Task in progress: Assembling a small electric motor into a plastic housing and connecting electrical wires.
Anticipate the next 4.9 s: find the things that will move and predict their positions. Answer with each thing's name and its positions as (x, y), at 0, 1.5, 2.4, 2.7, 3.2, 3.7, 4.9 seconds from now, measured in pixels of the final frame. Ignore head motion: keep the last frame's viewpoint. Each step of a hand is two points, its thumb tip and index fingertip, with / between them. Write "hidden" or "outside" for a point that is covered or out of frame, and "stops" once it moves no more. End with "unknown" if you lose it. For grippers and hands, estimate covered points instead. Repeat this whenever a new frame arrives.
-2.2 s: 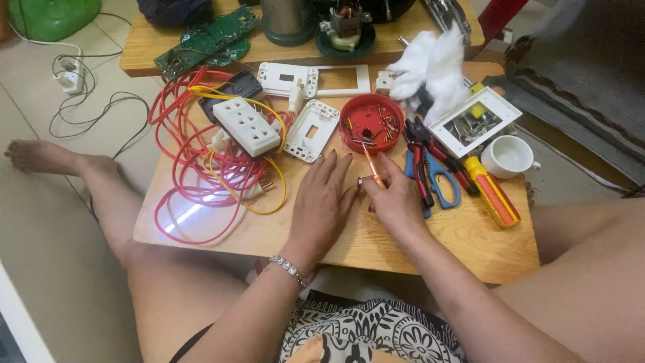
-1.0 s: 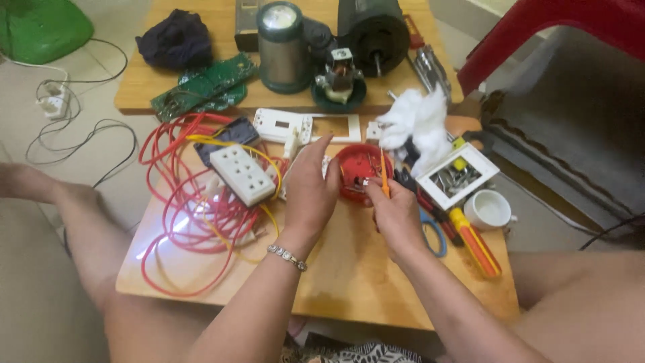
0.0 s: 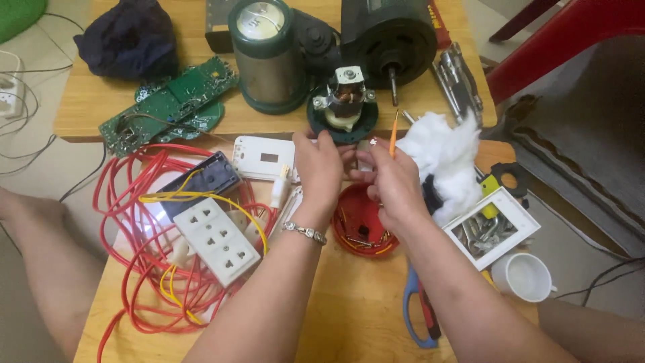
small orange screwdriver: (393, 139) (392, 156) (397, 151) (397, 161) (370, 193) (362, 229) (395, 228)
small electric motor on round green base: (343, 106) (349, 181) (351, 194) (359, 231) stops
steel and green cylindrical housing: (268, 56) (268, 56) (268, 56) (268, 56) (268, 56) (242, 94) (285, 185)
left hand: (321, 133)/(320, 131) (318, 197)/(322, 186) (326, 195)/(327, 200) (323, 188)/(314, 161) (320, 146)/(248, 105) (286, 122)/(196, 91) (226, 203)/(297, 206)
right hand: (374, 145)/(377, 142) (380, 163)/(379, 174) (389, 158)/(382, 169) (388, 164)/(385, 176) (349, 198)/(352, 189) (346, 218)/(341, 211) (385, 188)/(383, 182)

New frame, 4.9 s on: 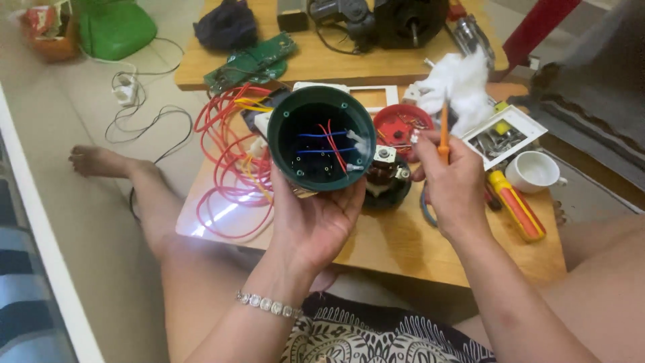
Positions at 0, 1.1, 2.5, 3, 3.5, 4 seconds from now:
small orange screwdriver: (444, 133) (427, 110) (420, 129) (454, 141) (423, 186) hidden
small electric motor on round green base: (386, 177) (386, 177) (386, 177) (386, 177) (386, 177) (396, 160)
steel and green cylindrical housing: (321, 139) (372, 160) (370, 184) (364, 186) (365, 194) (359, 196)
left hand: (267, 146)/(331, 159) (332, 145)/(318, 135) (391, 185)/(392, 180) (370, 191)/(377, 185) (385, 175)/(381, 145) (361, 135)/(360, 131)
right hand: (420, 140)/(417, 137) (408, 124)/(411, 148) (402, 145)/(404, 167) (444, 165)/(451, 150) (431, 166)/(440, 157) (418, 167)/(418, 168)

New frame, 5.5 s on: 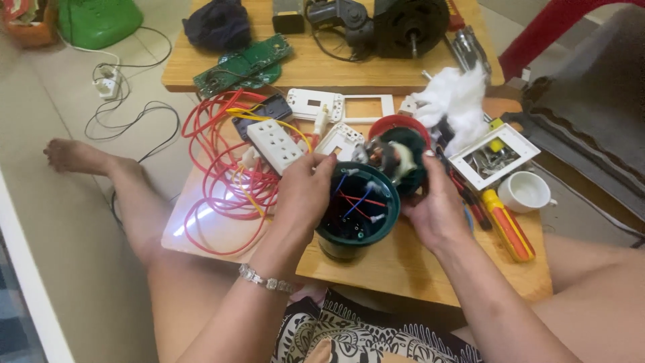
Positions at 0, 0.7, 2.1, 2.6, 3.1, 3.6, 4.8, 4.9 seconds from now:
small electric motor on round green base: (395, 161) hidden (405, 169) (411, 175) (416, 182) (419, 183) (401, 171) (393, 169)
steel and green cylindrical housing: (353, 210) (383, 197) (375, 207) (376, 206) (375, 213) (378, 214) (379, 199) (378, 200)
left hand: (332, 157)/(336, 161) (364, 143)/(371, 141) (323, 127)/(365, 121) (390, 202)/(366, 127) (403, 198)/(383, 133) (407, 192)/(382, 143) (353, 161)/(349, 133) (349, 163)/(347, 137)
right hand: (426, 148)/(416, 149) (430, 163)/(454, 122) (373, 212)/(430, 142) (375, 219)/(414, 142) (370, 222)/(407, 144) (372, 223)/(406, 142) (408, 209)/(425, 148) (417, 205)/(431, 144)

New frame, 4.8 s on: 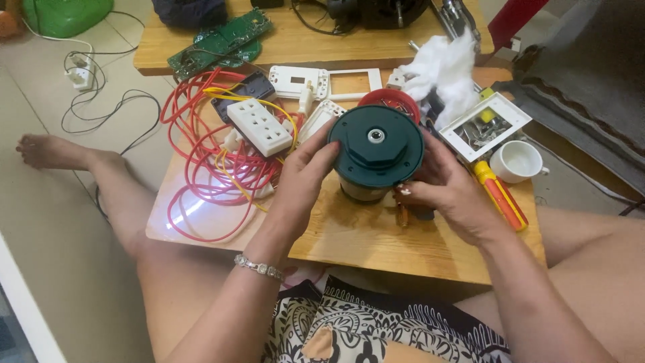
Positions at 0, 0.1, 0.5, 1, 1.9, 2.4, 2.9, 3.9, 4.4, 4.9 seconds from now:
small electric motor on round green base: (376, 145) (372, 146) (376, 142) (377, 141) (402, 153) (394, 165) (395, 161) (388, 160) (393, 158) (394, 159)
steel and green cylindrical housing: (367, 184) (366, 184) (365, 182) (363, 181) (352, 152) (348, 164) (348, 161) (339, 161) stops
left hand: (338, 145)/(334, 115) (334, 147)/(332, 120) (331, 124)/(340, 120) (325, 112)/(340, 119) (318, 140)/(302, 123) (319, 148)/(308, 130) (317, 148)/(307, 132) (299, 145)/(297, 142) stops
right hand: (398, 192)/(414, 128) (406, 188)/(420, 124) (388, 142)/(392, 112) (369, 155)/(393, 101) (409, 131)/(409, 150) (409, 150)/(402, 159) (406, 144)/(402, 156) (393, 143)/(396, 155) (401, 148)/(407, 146) (398, 162)/(407, 138)

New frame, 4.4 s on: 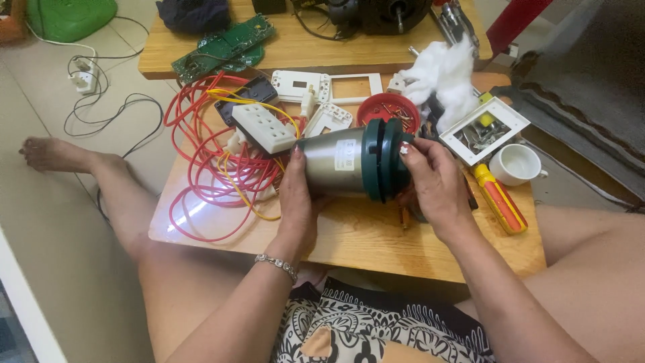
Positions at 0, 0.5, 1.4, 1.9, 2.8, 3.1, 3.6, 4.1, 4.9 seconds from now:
right hand: (402, 149)/(408, 147) (399, 162)/(408, 139) (395, 140)/(399, 149) (396, 155)/(406, 139) (402, 147)/(417, 138) (394, 144)/(407, 147) (402, 132)/(402, 153) (378, 157)/(392, 128) (390, 163)/(406, 133)

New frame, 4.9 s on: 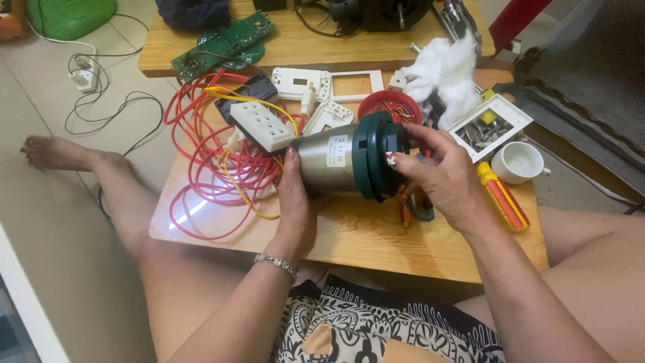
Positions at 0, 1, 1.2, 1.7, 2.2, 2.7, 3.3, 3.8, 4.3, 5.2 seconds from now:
small electric motor on round green base: (388, 154) (392, 150) (389, 153) (388, 156) (388, 162) (403, 156) (393, 153) (391, 155) (389, 155) (370, 130)
steel and green cylindrical housing: (333, 160) (336, 155) (335, 157) (333, 159) (332, 163) (334, 159) (338, 158) (340, 159) (339, 159) (328, 148)
left hand: (292, 145)/(292, 142) (297, 143)/(298, 140) (295, 145)/(297, 139) (291, 144)/(292, 144) (292, 143)/(294, 143) (291, 140)/(292, 140) (298, 145)/(299, 141) (300, 150)/(300, 142) (303, 150)/(302, 142) (282, 139)/(305, 139)
right hand: (391, 161)/(407, 131) (396, 138)/(406, 143) (391, 139)/(408, 142) (387, 162)/(399, 123) (384, 180)/(396, 128) (406, 163)/(420, 127) (399, 146)/(407, 139) (394, 144)/(404, 140) (390, 143)/(400, 141) (409, 107)/(404, 93)

